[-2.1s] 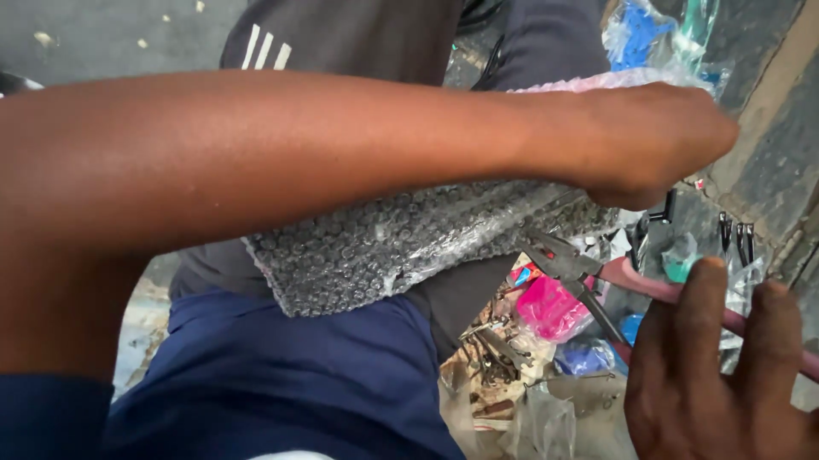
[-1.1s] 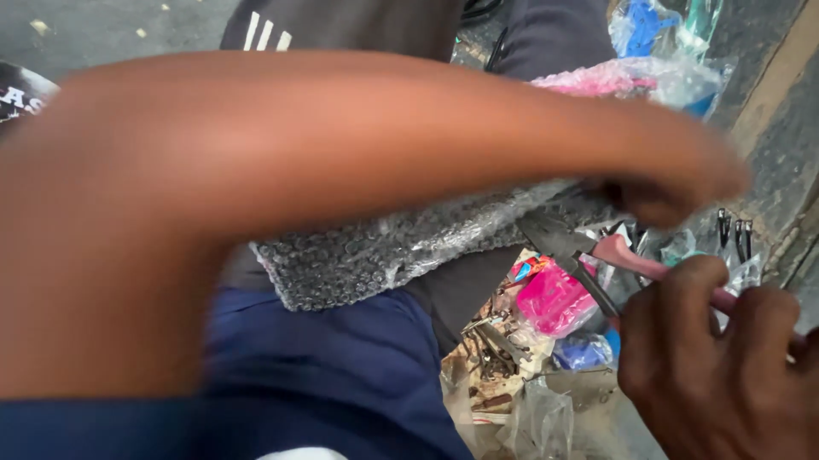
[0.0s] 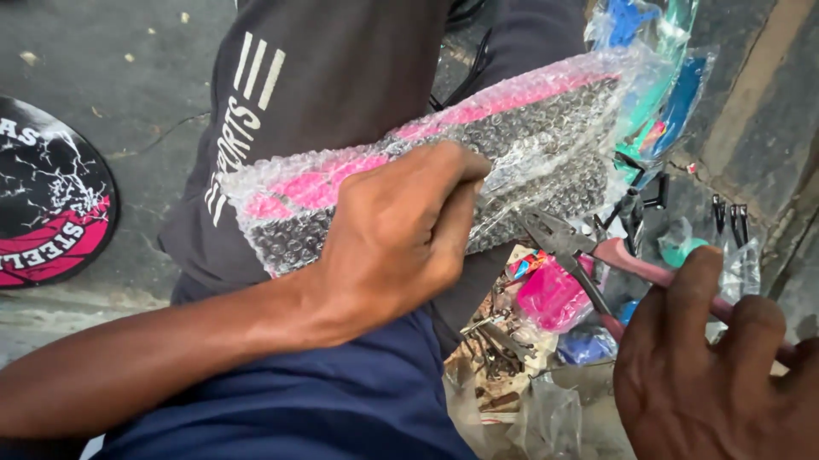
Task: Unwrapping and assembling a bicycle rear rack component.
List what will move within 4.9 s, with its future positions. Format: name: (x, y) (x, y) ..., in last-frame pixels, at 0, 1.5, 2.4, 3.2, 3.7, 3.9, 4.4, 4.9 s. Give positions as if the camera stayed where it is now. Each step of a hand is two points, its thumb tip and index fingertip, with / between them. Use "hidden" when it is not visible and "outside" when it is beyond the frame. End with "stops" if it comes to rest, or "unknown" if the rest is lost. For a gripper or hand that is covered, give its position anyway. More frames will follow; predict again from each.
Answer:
bubble-wrapped black and pink panel: (473, 143) (473, 143) (473, 143) (473, 143) (473, 143) (473, 143) (473, 143) (438, 227)
pink-handled pliers: (585, 252) (570, 252) (571, 263) (568, 260) (584, 240) hidden hidden hidden
small silver wrench: hidden hidden hidden hidden (496, 223) (525, 248) (553, 268) (521, 240)
left hand: (472, 185)/(474, 173) (445, 249)/(451, 235) (525, 136)/(566, 73) (605, 144)/(612, 130) (493, 271)/(480, 272) (530, 264)/(524, 257) (506, 305)/(501, 289) (494, 220)/(513, 77)
right hand: (645, 318)/(693, 312) (649, 310)/(688, 318) (614, 320)/(679, 324) (647, 310)/(674, 332) (618, 318)/(637, 291) (556, 271)/(555, 266) (600, 273)/(562, 239) (507, 215)/(526, 216)

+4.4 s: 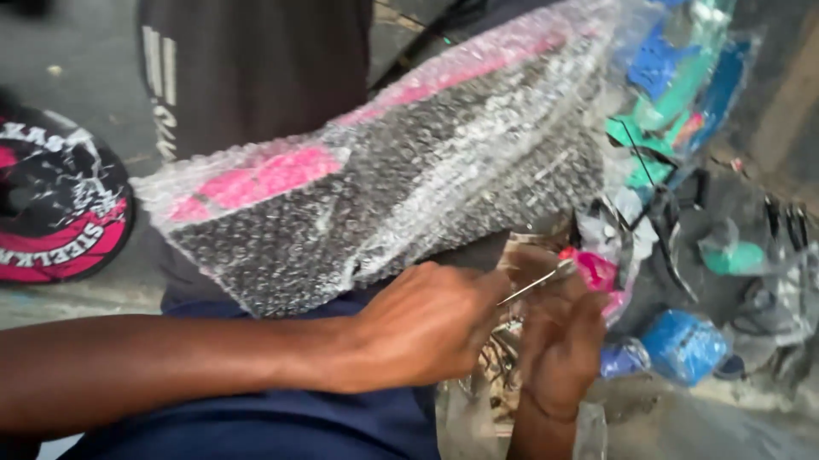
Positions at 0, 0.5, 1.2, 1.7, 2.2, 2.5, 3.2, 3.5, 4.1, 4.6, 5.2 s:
bubble-wrapped black and pink panel: (390, 166) (415, 241) (486, 192) (482, 194) (484, 193) (488, 192) (483, 194) (485, 195) (523, 152) (472, 132) (512, 154)
pink-handled pliers: hidden hidden hidden hidden hidden hidden hidden hidden hidden (448, 254) (495, 284)
small silver wrench: (532, 284) (499, 252) (513, 267) (528, 277) (501, 265) (508, 275) (506, 279) (505, 277) (505, 268) stops
left hand: (484, 320)/(480, 304) (471, 235)/(491, 91) (453, 208)/(488, 113) (458, 208)/(490, 115) (462, 218)/(492, 112) (467, 219)/(498, 112) (463, 218)/(498, 108) (468, 226)/(500, 110) (479, 234)/(574, 179) (478, 187)/(471, 175) (522, 208)/(529, 184)
right hand: (591, 289)/(553, 252) (487, 229)/(507, 230) (502, 244)/(524, 241) (504, 264)/(525, 247) (494, 244)/(503, 241) (494, 240)/(502, 247) (490, 249)/(505, 240) (492, 241)/(502, 243) (471, 272)/(480, 275) (457, 264)/(468, 260) (497, 302)/(496, 271)

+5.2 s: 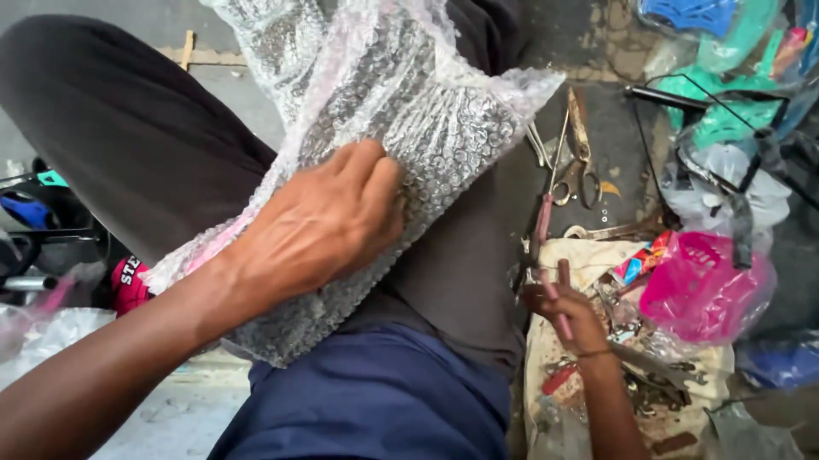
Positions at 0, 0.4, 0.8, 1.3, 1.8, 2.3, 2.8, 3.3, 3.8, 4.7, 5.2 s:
bubble-wrapped black and pink panel: (371, 160) (374, 166) (355, 153) (354, 157) (341, 213) (362, 234) (368, 239) (363, 236) (348, 179) (337, 222) (337, 222)
pink-handled pliers: (548, 284) (674, 248) (475, 291) (446, 269) (443, 230) (459, 240) (462, 241) (459, 243) (455, 240) (430, 237) (431, 232)
left hand: (392, 206)/(378, 183) (391, 203)/(368, 191) (378, 206)/(388, 184) (368, 206)/(366, 189) (325, 160)/(283, 75) (357, 210)/(343, 126) (364, 210)/(352, 136) (357, 209)/(343, 129) (364, 281)/(350, 228) (464, 282)/(498, 284) (469, 284)/(495, 283)
right hand: (553, 304)/(547, 269) (643, 323)/(644, 291) (496, 379)/(485, 367) (479, 345)/(437, 301) (484, 288)/(459, 230) (472, 295)/(466, 265) (471, 295)/(458, 261) (483, 285)/(498, 235) (488, 298)/(493, 274) (624, 235)/(616, 231) (599, 258)/(600, 251)

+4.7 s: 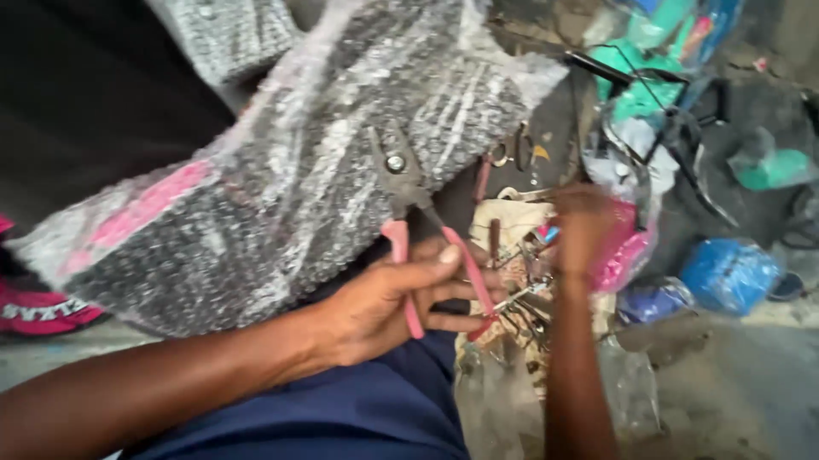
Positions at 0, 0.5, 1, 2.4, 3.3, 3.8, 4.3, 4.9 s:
pink-handled pliers: (409, 204) (410, 199) (446, 212) stops
small silver wrench: hidden hidden (483, 200) (470, 182) (460, 185) stops
left hand: (450, 257)/(480, 257) (456, 259)/(476, 256) (480, 255)/(493, 274) (481, 257)/(487, 277) (482, 257)/(483, 278) (481, 258)/(483, 267) (485, 255)/(485, 275) (482, 253)/(482, 274)
right hand: (567, 202)/(560, 198) (529, 219)/(530, 212) (479, 209)/(480, 186) (483, 194)/(512, 197) (469, 207)/(483, 206) (459, 198)/(496, 232) (455, 207)/(486, 234) (462, 199)/(491, 232)

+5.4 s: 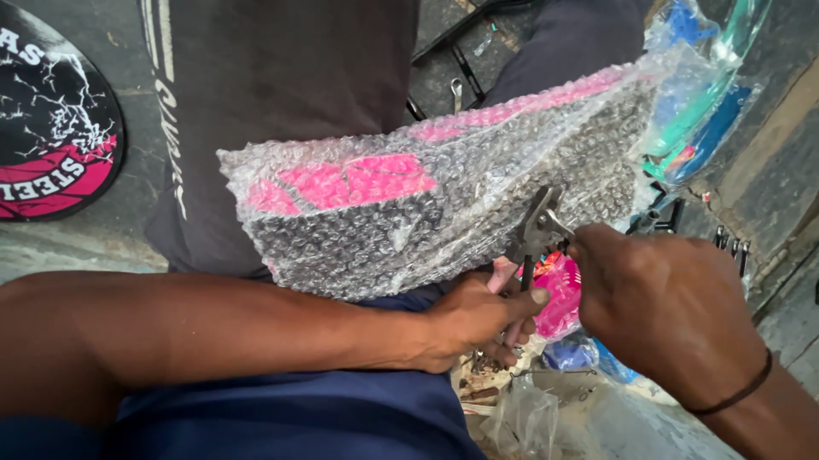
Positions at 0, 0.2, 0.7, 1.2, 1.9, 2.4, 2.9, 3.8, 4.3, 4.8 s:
small silver wrench: (567, 231) (574, 238) (572, 235) (570, 243) (577, 242) (573, 236) (570, 240) (569, 239) (586, 238) (573, 239)
right hand: (577, 259)/(588, 255) (582, 257)/(594, 266) (577, 254)/(587, 268) (567, 254)/(582, 268) (577, 257)/(595, 260) (572, 250)/(588, 275) (578, 256)/(583, 287) (573, 253)/(581, 286) (589, 252)/(604, 251) (585, 251)/(587, 286)

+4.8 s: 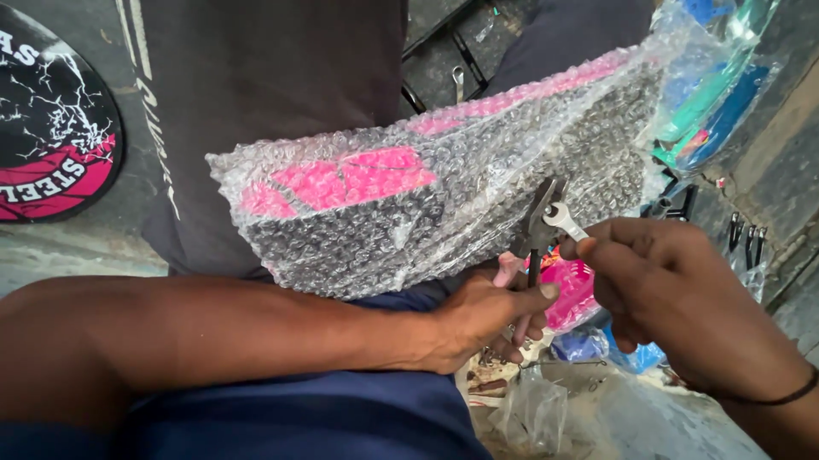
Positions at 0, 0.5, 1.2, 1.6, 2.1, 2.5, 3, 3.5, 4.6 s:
small silver wrench: (576, 231) (573, 231) (580, 234) (574, 231) (597, 223) (576, 236) (576, 228) (585, 231) (595, 230)
right hand: (588, 244)/(591, 279) (577, 252)/(592, 259) (584, 247)/(599, 279) (570, 238)/(580, 276) (616, 263)/(625, 267) (589, 247)/(577, 268) (586, 252)/(602, 258) (596, 252)/(606, 276) (610, 245)/(624, 269)

